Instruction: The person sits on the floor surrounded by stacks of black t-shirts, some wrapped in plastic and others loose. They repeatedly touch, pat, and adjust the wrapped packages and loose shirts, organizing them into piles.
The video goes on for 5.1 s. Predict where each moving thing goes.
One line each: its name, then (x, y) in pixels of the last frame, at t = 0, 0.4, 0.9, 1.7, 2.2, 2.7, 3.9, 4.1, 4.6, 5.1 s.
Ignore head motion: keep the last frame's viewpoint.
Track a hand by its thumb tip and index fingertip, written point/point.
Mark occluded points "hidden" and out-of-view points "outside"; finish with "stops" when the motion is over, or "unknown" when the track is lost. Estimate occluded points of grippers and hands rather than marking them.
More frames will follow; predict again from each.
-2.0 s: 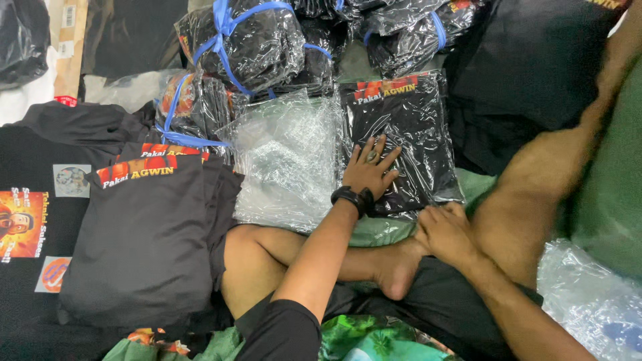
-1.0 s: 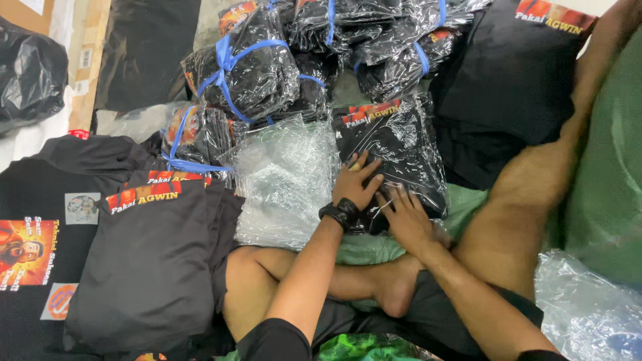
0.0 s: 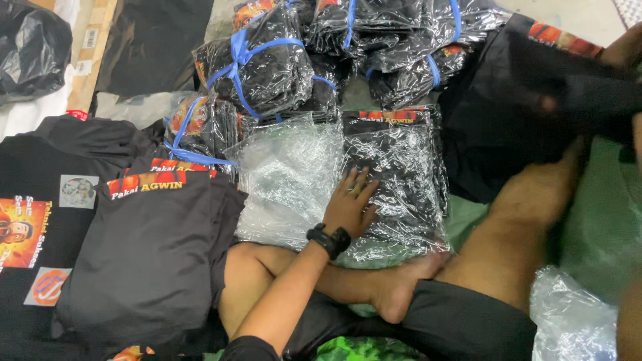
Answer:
black printed t-shirt: (547, 95) (513, 98) stops
clear plastic bag: (393, 189) (394, 187) (392, 183) (373, 188) (298, 193) (293, 192) (293, 185) stops
left hand: (374, 210)/(377, 181) (347, 277)/(360, 241) (360, 240)/(356, 235) (333, 223)/(338, 222) (278, 245)/(264, 227) (325, 211)/(296, 185) (390, 198)/(393, 173) (390, 198)/(393, 172) (390, 194)/(391, 170) (383, 184)/(385, 169)
right hand: (492, 167)/(499, 150) (472, 236)/(459, 209) (432, 232)/(438, 230) (436, 213)/(443, 217) (419, 228)/(425, 219) (404, 231)/(410, 207) (372, 229)/(374, 229) (398, 248)/(392, 237) (415, 246)/(421, 237) (454, 248)/(468, 239)

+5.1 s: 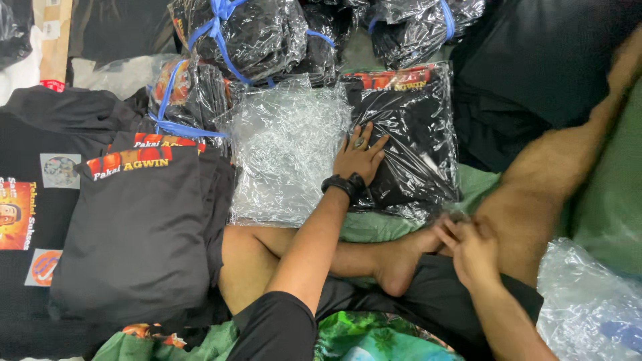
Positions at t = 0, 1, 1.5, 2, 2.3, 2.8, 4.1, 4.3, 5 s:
black printed t-shirt: (401, 140) (407, 169) (508, 275) (534, 148) (553, 53) stops
clear plastic bag: (401, 142) (402, 158) (398, 199) (401, 191) (396, 192) (396, 175) (405, 156) (349, 153) (280, 162)
left hand: (383, 153)/(386, 136) (399, 161)/(390, 132) (397, 187)/(392, 145) (385, 232)/(386, 194) (347, 281)/(357, 237) (350, 246)/(345, 239) (341, 207)/(351, 212) (303, 230)/(301, 219) (316, 191)/(281, 157)
right hand: (457, 221)/(473, 210) (408, 222)/(396, 208) (604, 225)/(553, 192) unknown

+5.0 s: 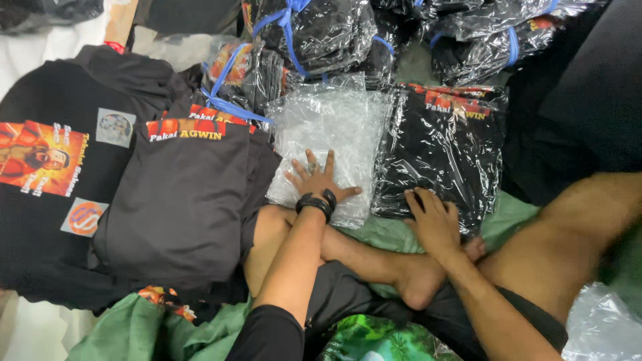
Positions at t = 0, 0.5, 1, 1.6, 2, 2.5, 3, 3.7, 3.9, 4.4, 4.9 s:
black printed t-shirt: (441, 160) (449, 147) (496, 170) (455, 131) (443, 145) (438, 153) (438, 157) stops
clear plastic bag: (441, 160) (449, 147) (496, 170) (455, 131) (443, 145) (438, 153) (438, 157) stops
left hand: (361, 190)/(330, 151) (356, 185)/(343, 156) (380, 207)/(373, 169) (368, 196)/(354, 163) (387, 203)/(397, 189) (390, 197)/(391, 192) (396, 206)/(395, 193) (392, 202)/(386, 199) stops
right hand: (408, 221)/(407, 191) (455, 206)/(449, 193) (524, 96)/(504, 81) (438, 194)/(432, 186) (471, 202)/(470, 188) (461, 213)/(461, 209) (456, 220)/(457, 211) (457, 222)/(459, 218) (454, 223)/(458, 217) (454, 222)/(454, 213) (454, 224)/(455, 222)

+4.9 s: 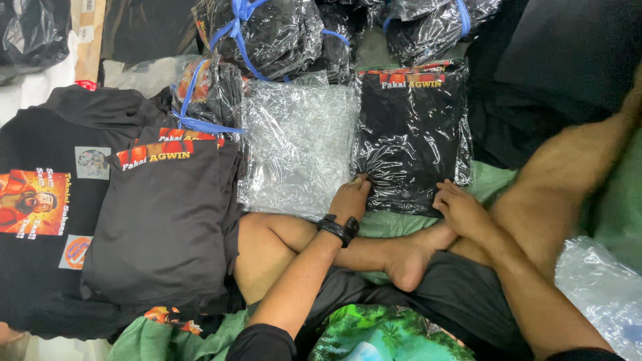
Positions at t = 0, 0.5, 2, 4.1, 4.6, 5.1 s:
black printed t-shirt: (409, 140) (409, 141) (412, 143) hidden (549, 37) (549, 37)
clear plastic bag: (409, 140) (409, 141) (412, 143) (406, 158) (405, 155) (405, 151)
left hand: (367, 190)/(367, 187) (368, 192)/(364, 189) (380, 218)/(369, 214) (398, 197)/(404, 163) (360, 238)/(373, 214) (366, 205)/(362, 202)
right hand: (435, 202)/(436, 200) (432, 199)/(432, 197) (430, 212)/(438, 216) unknown

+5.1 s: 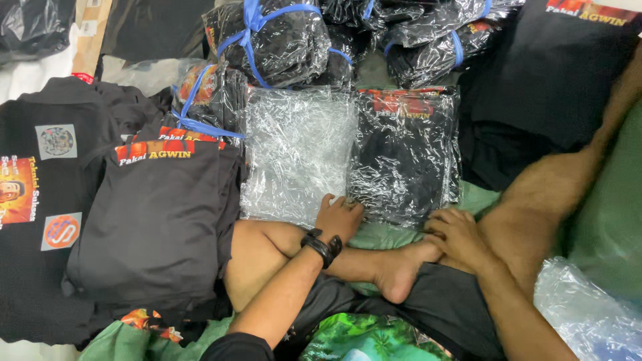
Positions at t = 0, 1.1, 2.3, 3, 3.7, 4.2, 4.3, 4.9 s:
clear plastic bag: (401, 165) (416, 168) (301, 163) (301, 151) stops
black printed t-shirt: hidden hidden (401, 160) (410, 150) (412, 152) (406, 153) stops
clear plastic bag: hidden hidden (401, 160) (409, 150) (413, 150) (406, 151) stops
left hand: (362, 215)/(358, 212) (366, 196)/(370, 190) (329, 176)/(302, 147) (337, 162)/(329, 137) (394, 175)/(395, 149) (388, 173)/(390, 147) (389, 172)/(390, 147) (387, 168)/(389, 146)
right hand: (426, 237)/(427, 228) (461, 206)/(471, 203) (360, 214)/(366, 185) (371, 202)/(371, 190) (380, 215)/(381, 216) (408, 236)/(404, 218) (415, 228)/(403, 202) (440, 224)/(453, 213)

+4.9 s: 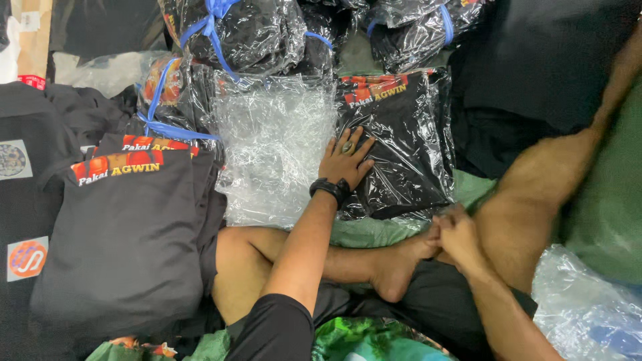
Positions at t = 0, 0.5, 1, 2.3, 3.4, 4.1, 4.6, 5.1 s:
black printed t-shirt: (393, 146) (398, 147) (397, 144) (607, 129) (551, 75) stops
clear plastic bag: (393, 146) (398, 147) (396, 144) (393, 163) (389, 155) (391, 156) (409, 168) (278, 163)
left hand: (373, 162)/(373, 139) (378, 163)/(377, 139) (406, 215)/(396, 189) (392, 186)/(398, 154) (364, 222)/(366, 215) (355, 202)/(343, 196) (363, 206)/(375, 199) (237, 212)/(242, 205)
right hand: (430, 217)/(443, 204) (407, 213)/(405, 200) (401, 204)/(424, 207) outside (450, 221)/(435, 191) (433, 191)/(443, 192) (491, 177)/(481, 179) (448, 180)/(446, 182)

